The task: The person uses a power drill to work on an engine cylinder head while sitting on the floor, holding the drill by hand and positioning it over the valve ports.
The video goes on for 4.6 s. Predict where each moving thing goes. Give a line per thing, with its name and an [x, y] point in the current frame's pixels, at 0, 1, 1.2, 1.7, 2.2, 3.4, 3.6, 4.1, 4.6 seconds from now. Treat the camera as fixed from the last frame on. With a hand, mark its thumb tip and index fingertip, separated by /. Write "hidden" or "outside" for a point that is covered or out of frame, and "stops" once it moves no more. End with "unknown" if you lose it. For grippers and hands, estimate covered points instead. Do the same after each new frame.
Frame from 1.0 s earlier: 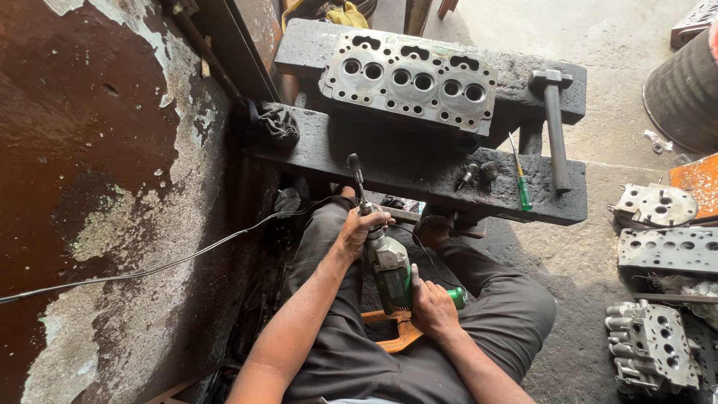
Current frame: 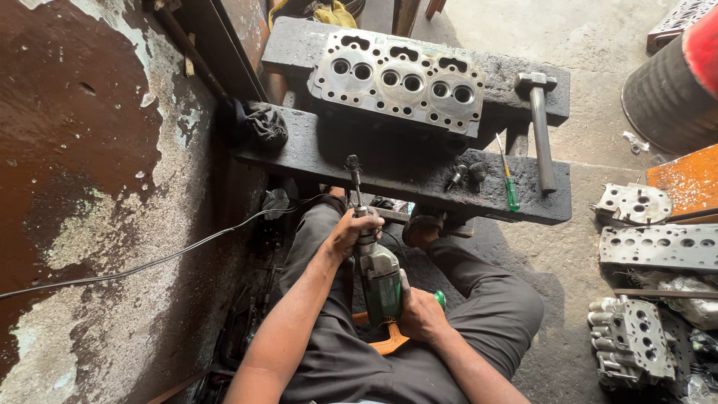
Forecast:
green and silver power drill: [379, 277] [379, 276] [382, 268] [379, 266] [384, 264] [436, 224] [438, 215] [429, 212] [427, 211]
metal shank grinding bit: [356, 177] [369, 175] [362, 171] [365, 167] [324, 139] [319, 159] [313, 152] [329, 175] [316, 160]
left hand: [381, 220]/[378, 223] [386, 207]/[381, 214] [382, 206]/[378, 211] [376, 194]/[374, 197] [336, 153]/[342, 153] [338, 169]/[335, 172] [334, 158]/[323, 158] [324, 136]/[326, 137] [305, 151]/[311, 136]
right hand: [400, 311]/[407, 268] [391, 308]/[401, 264] [398, 305]/[407, 262] [398, 301]/[406, 261] [393, 306]/[409, 261] [434, 265]/[434, 243] [439, 258]/[433, 242] [423, 255]/[420, 241] [421, 254]/[416, 236]

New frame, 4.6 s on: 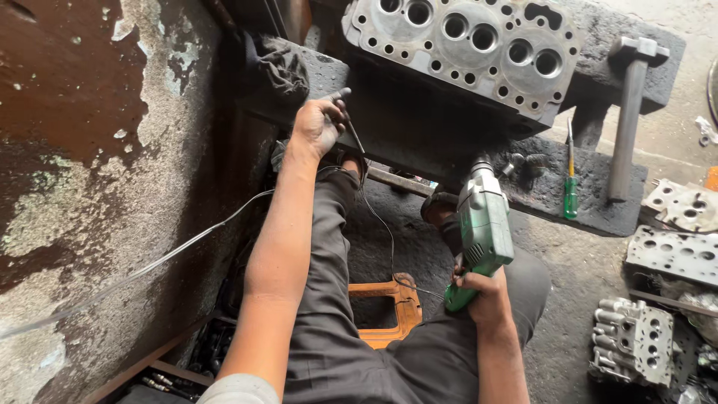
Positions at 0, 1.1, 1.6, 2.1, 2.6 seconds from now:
metal shank grinding bit: [351, 129] [358, 141] [359, 134] [359, 144] [369, 130]
left hand: [338, 111]/[348, 90] [369, 90]/[361, 97] [372, 105]/[364, 117] [356, 128]/[341, 123] [442, 133]/[424, 125]
right hand: [466, 281]/[462, 253] [463, 283]/[460, 257] [464, 286]/[461, 260] [452, 282]/[457, 262] [448, 281]/[459, 251]

